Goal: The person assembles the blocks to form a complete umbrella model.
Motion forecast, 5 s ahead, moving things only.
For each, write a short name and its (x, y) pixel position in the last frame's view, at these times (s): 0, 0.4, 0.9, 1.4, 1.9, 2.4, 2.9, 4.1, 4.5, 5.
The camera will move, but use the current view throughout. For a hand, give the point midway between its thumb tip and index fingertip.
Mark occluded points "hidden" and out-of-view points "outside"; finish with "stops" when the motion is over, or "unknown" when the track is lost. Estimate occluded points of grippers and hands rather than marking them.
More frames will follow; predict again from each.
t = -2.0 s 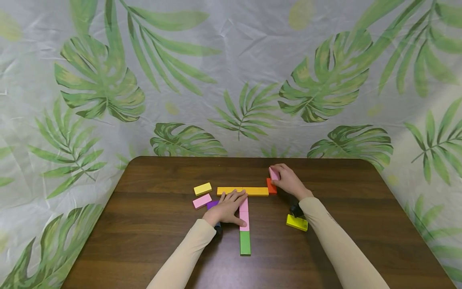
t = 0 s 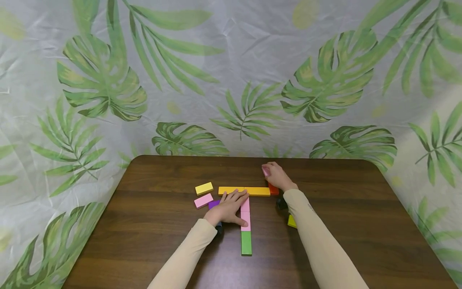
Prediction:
right hand: (267, 171) (270, 175) (269, 178) (270, 178) (269, 178) (269, 178) (271, 178) (281, 189) (283, 202) (288, 215)

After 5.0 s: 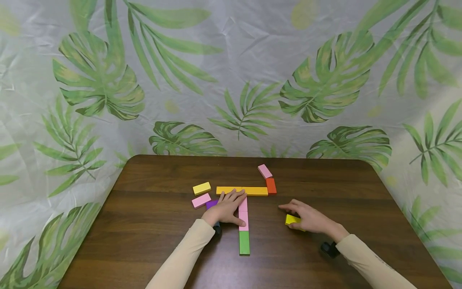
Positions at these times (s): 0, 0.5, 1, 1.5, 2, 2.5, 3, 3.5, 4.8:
bright yellow block: (294, 220) (288, 213) (283, 209) (285, 210) (280, 201) (271, 187) (265, 178) (259, 172) (249, 175)
right hand: (286, 214) (282, 209) (279, 206) (287, 209) (283, 200) (274, 187) (268, 178) (264, 171) (256, 175)

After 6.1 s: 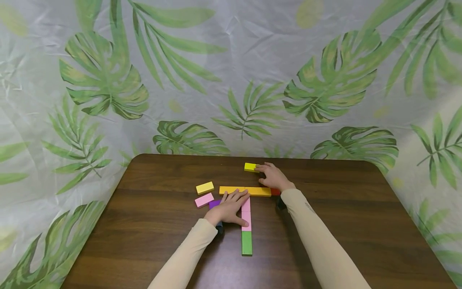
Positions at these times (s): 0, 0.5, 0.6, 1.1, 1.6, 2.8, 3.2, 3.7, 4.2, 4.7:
right hand: (260, 174) (264, 173) (264, 173) (263, 175) (260, 175) (265, 173) (269, 174) (271, 176) stops

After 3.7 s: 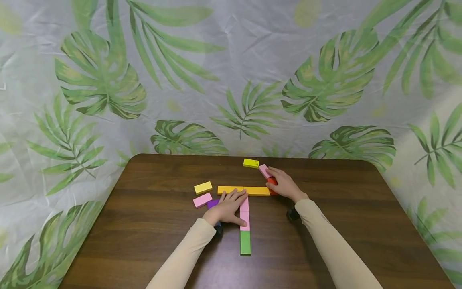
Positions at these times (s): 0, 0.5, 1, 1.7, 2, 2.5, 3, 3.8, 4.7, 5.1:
pale yellow block: (203, 188) (203, 188) (203, 188) (203, 188) (203, 188) (203, 188) (205, 187) (207, 183) (222, 171) (226, 167)
right hand: (269, 176) (269, 176) (269, 177) (267, 179) (266, 181) (257, 191) (247, 200) (246, 204) unknown

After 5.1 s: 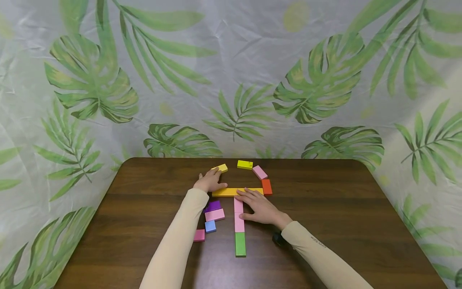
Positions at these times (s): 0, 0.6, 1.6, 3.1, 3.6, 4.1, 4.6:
pale yellow block: (220, 169) (226, 165) stops
left hand: (227, 177) (233, 174) (237, 174) (214, 180) (203, 202) stops

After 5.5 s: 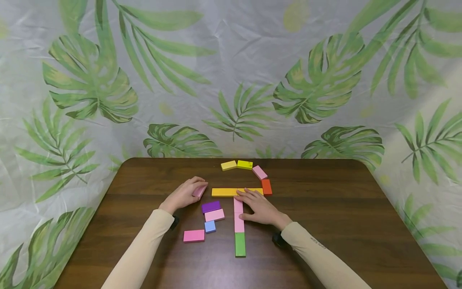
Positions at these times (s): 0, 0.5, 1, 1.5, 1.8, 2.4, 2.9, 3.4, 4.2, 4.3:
light pink block: (199, 191) (208, 181) (214, 178) (214, 177) (215, 176) (217, 173) stops
left hand: (207, 189) (215, 180) (221, 176) stops

